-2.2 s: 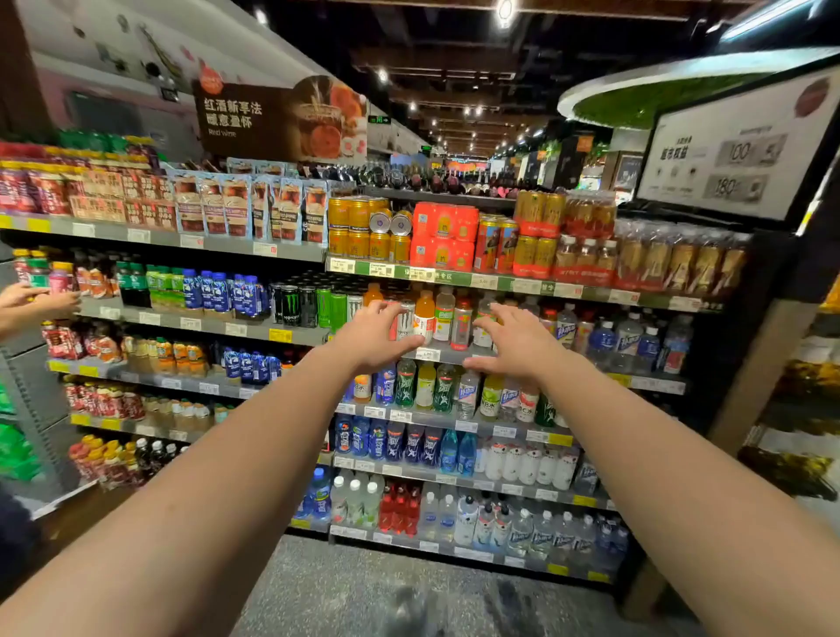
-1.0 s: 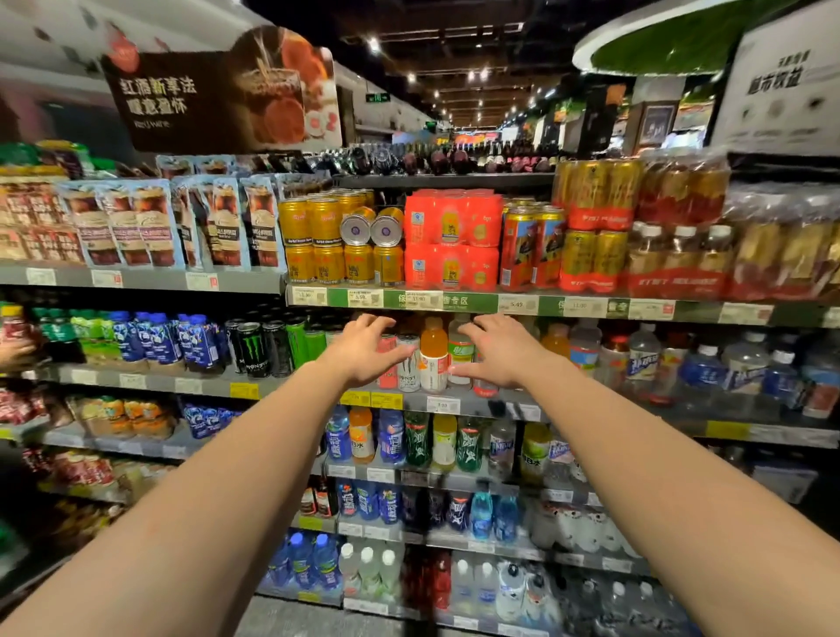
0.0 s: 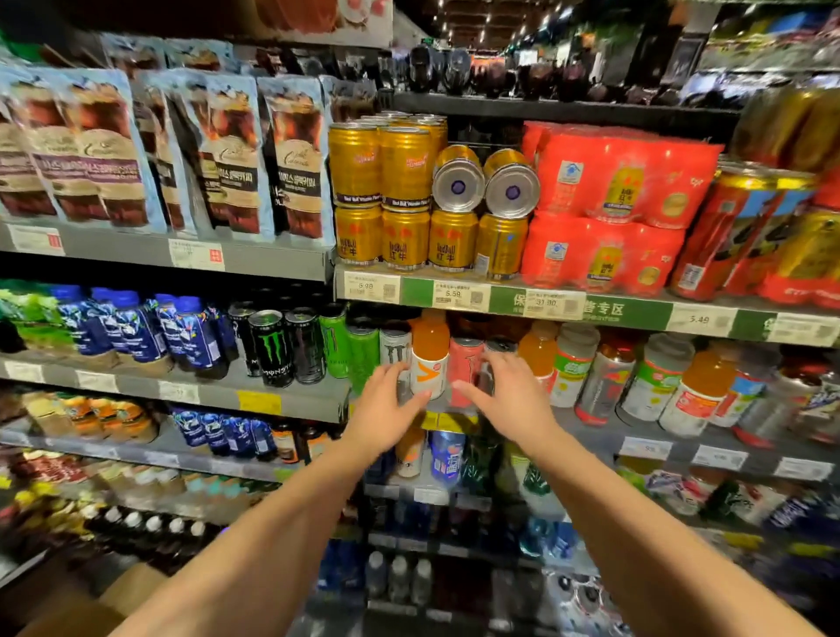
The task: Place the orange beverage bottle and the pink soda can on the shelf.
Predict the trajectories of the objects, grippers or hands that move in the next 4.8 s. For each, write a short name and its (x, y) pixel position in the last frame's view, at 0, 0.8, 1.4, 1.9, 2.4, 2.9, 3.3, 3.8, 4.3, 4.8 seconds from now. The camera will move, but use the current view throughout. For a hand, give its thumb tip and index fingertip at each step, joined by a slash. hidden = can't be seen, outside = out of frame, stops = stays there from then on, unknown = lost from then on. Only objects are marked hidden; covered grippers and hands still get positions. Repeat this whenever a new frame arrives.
orange drink bottle with V label: (429, 355) (432, 348) (435, 356) (420, 362) (375, 388) (356, 395) (377, 388) (397, 387) (438, 382) (505, 370)
white Monster can: (499, 357) (497, 351) (495, 365) (505, 375) (439, 362) (420, 359) stops
left hand: (428, 388)/(408, 361) (439, 350)/(417, 340) (454, 362)/(427, 337) (442, 373)/(419, 344) (391, 383)/(363, 371) (371, 389)/(339, 371) (393, 381)/(361, 367) (410, 387)/(386, 363) (451, 386)/(426, 354) (527, 375)/(499, 346)
right hand: (454, 382)/(478, 353) (467, 361)/(482, 339) (488, 374)/(500, 364) (488, 383)/(508, 362) (425, 362)/(450, 333) (403, 340)/(431, 344) (411, 349)/(447, 335) (446, 379)/(464, 360) (505, 380)/(517, 370) (534, 375)/(549, 376)

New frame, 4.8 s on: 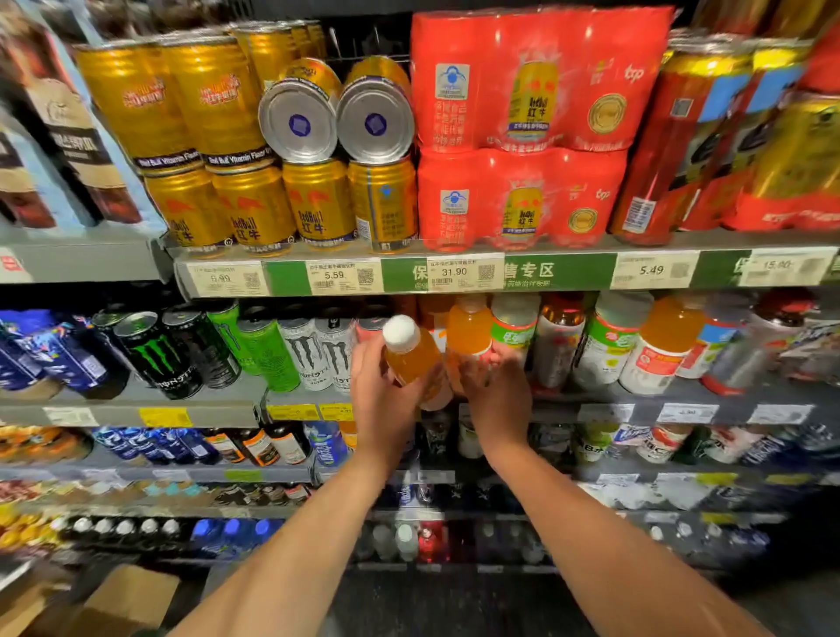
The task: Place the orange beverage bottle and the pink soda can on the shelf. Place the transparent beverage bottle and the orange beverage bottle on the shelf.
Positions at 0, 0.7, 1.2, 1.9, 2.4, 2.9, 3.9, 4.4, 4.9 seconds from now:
orange drink bottle with V label: (416, 361) (417, 344) (421, 329) (420, 340) stops
clear bottle with green label: (512, 328) (512, 328) (512, 328) (512, 331) (505, 317) (511, 326) (488, 372) (516, 402) (616, 373)
red-capped bottle with silver label: (556, 341) (556, 341) (556, 341) (559, 334) (554, 334) (562, 337) (581, 335) stops
orange drink bottle with red-white label: (661, 344) (661, 344) (661, 344) (661, 344) (661, 344) (661, 344) (659, 336) (660, 340) (783, 380)
left hand: (444, 364)/(408, 332) (444, 341)/(400, 316) (441, 335)/(415, 337) (530, 346)/(509, 327) (539, 320)/(508, 322) (555, 338)/(502, 314) (530, 369)/(473, 358) (531, 396)/(517, 403) (661, 378)/(617, 361)
right hand: (462, 356)/(483, 354) (464, 374)/(489, 350) (459, 367)/(480, 353) (543, 345)/(581, 325) (548, 352)/(576, 319) (559, 355)/(571, 330) (635, 346)/(657, 351) (635, 360)/(665, 346) (735, 388)/(769, 369)

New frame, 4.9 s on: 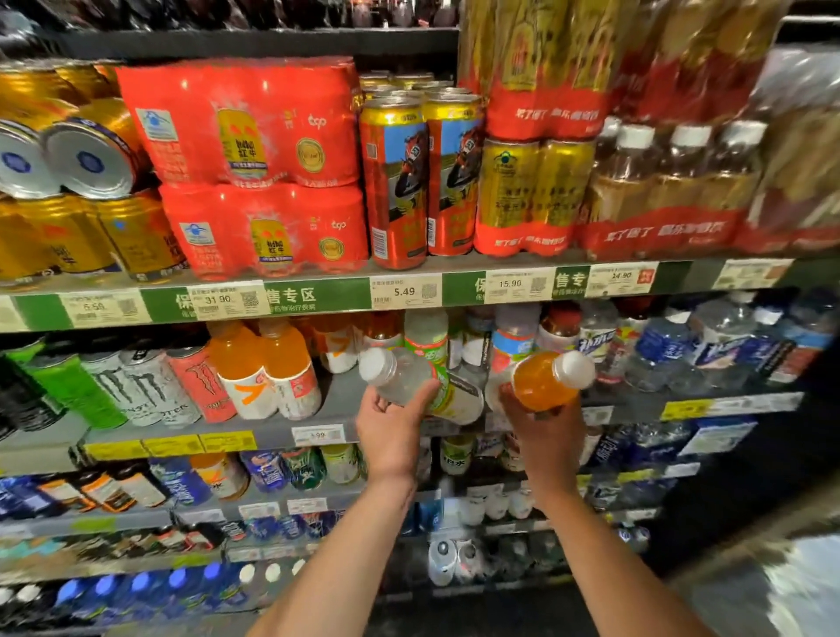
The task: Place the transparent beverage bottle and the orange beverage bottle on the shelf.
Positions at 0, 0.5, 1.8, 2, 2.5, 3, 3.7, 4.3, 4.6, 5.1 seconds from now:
clear bottle with green label: (423, 385) (469, 349) stops
red-capped bottle with silver label: (382, 331) (382, 331) (380, 351) (377, 353) (376, 355) (377, 363) (479, 396) (498, 411) (522, 416) (622, 426)
orange drink bottle with red-white label: (541, 381) (569, 382) (309, 388) (291, 388) (255, 398) (262, 399) (337, 360) (331, 361) (335, 368) (335, 368)
left hand: (436, 387)/(408, 373) (505, 337)/(449, 327) (341, 394)/(308, 384) (324, 392)/(289, 381) (278, 405)/(244, 382) (292, 404)/(251, 385) (367, 363)/(317, 348) (363, 361)/(311, 367) (403, 374)/(367, 378) (565, 417)/(547, 397)
right hand: (499, 391)/(542, 371) (538, 401)/(561, 380) (372, 392)/(393, 369) (355, 379)/(386, 362) (353, 374)/(398, 360) (344, 383)/(377, 367) (441, 429)/(458, 405) (462, 441)/(485, 423) (485, 446)/(516, 409) (575, 445)/(618, 420)

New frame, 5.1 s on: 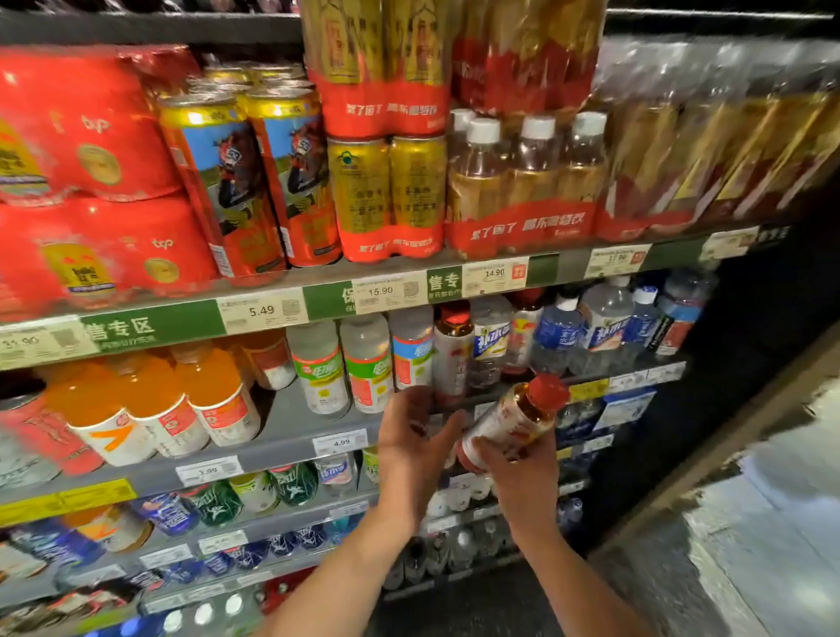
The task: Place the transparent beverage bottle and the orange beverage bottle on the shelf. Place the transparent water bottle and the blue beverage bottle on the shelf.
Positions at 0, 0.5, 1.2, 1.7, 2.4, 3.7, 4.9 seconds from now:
red-capped bottle with silver label: (512, 423) (601, 405) (621, 414) (609, 423) (616, 408) (485, 347) (483, 346)
clear water bottle with blue-yellow label: (490, 341) (493, 335) (482, 332) (480, 327) (482, 340) (419, 390) (611, 361)
left hand: (458, 420)/(438, 403) (534, 360)/(489, 335) (518, 335)/(471, 330) (512, 332)/(474, 330) (522, 346)/(478, 341) (433, 401)/(396, 373) (639, 363)/(597, 341)
right hand: (473, 446)/(511, 416) (572, 430)/(596, 402) (602, 445)/(618, 410) (595, 459)/(605, 419) (596, 442)/(612, 410) (482, 369)/(497, 359) (653, 326)/(672, 311)

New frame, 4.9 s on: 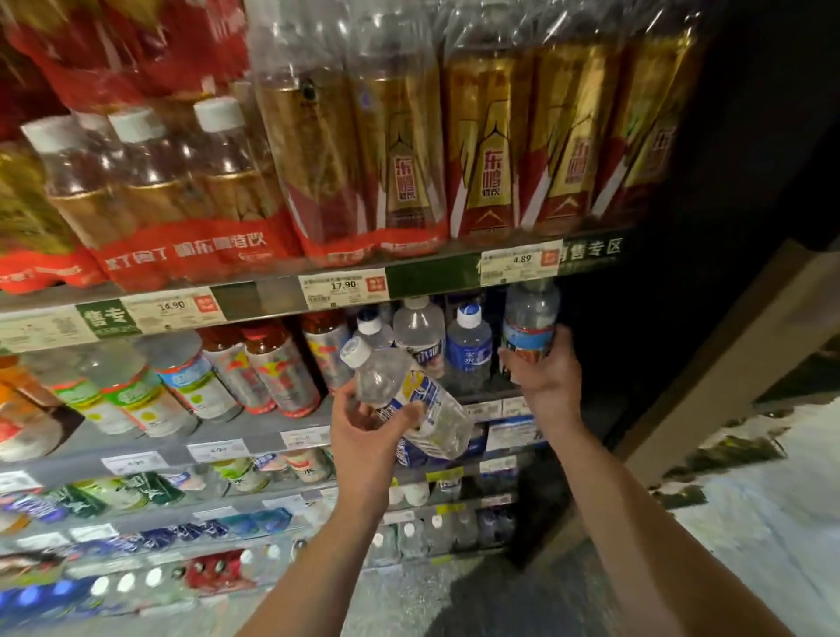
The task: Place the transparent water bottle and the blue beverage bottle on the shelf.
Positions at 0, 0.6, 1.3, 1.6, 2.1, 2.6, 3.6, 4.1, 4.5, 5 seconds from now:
clear water bottle with blue-yellow label: (408, 398) (362, 412) outside outside outside (55, 478) (363, 420) (390, 413) (348, 414) (263, 430)
clear bottle with blue-red label: (529, 328) (506, 377) (54, 425) outside (27, 392) (29, 405) stops
blue-label bottle with white cap: (469, 347) (469, 347) (469, 347) (469, 347) (469, 347) (469, 347) (471, 342) (540, 330) stops
left hand: (418, 408)/(378, 376) (367, 421)/(324, 395) outside outside outside (12, 503)/outside (374, 426)/(330, 399) (410, 419)/(365, 392) (363, 418)/(317, 396) (263, 441)/(210, 417)
right hand: (500, 350)/(534, 331) (458, 411)/(494, 371) (31, 479)/(67, 426) outside/(5, 407) outside/(62, 393) (139, 444)/(138, 444) (451, 368)/(479, 334) (515, 352)/(550, 323) (397, 390)/(413, 375) (353, 384)/(403, 365)

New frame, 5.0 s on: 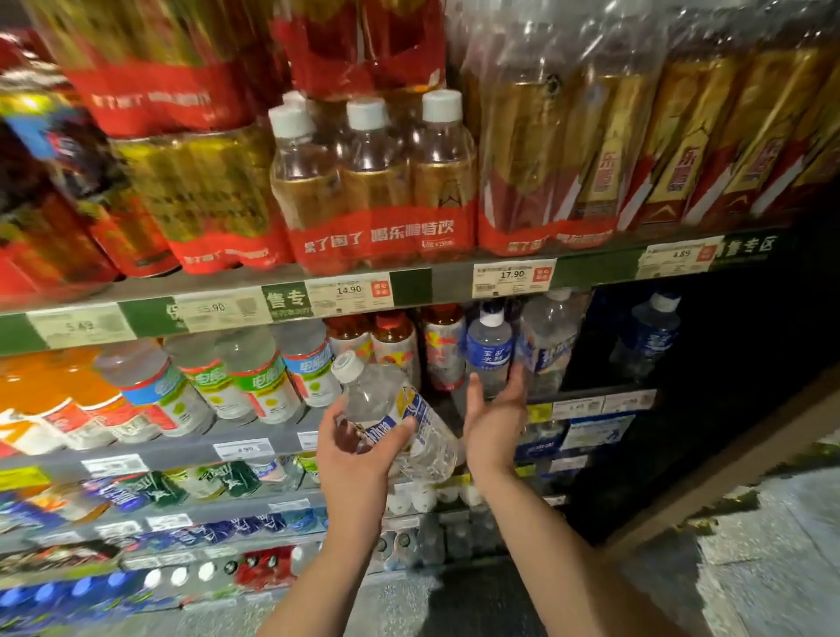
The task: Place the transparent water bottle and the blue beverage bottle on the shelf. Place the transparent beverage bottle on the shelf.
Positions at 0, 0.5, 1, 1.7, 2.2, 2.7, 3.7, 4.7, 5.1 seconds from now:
clear water bottle with blue-yellow label: (396, 418) (368, 426) (453, 393) (502, 338) (508, 341) stops
clear bottle with blue-red label: (156, 390) (156, 390) (156, 390) (156, 390) (156, 390) (156, 390) (152, 378) (151, 378) (105, 419)
blue-label bottle with white cap: (488, 351) (486, 345) (628, 368) (587, 339) (601, 339) (599, 344) (599, 344) hidden hidden
left hand: (411, 427)/(365, 401) (374, 446)/(337, 404) (479, 405)/(433, 366) (548, 332)/(479, 316) (537, 349)/(478, 332) (357, 410)/(324, 411) (185, 387)/(125, 383) (182, 386)/(127, 384) (142, 418)/(69, 414)
right hand: (472, 375)/(518, 359) (449, 351)/(507, 330) (583, 380)/(650, 366) (568, 361)/(607, 332) (595, 368)/(628, 339) (457, 410)/(475, 384) (235, 403)/(269, 384) (230, 396)/(282, 377) (227, 396)/(283, 377)

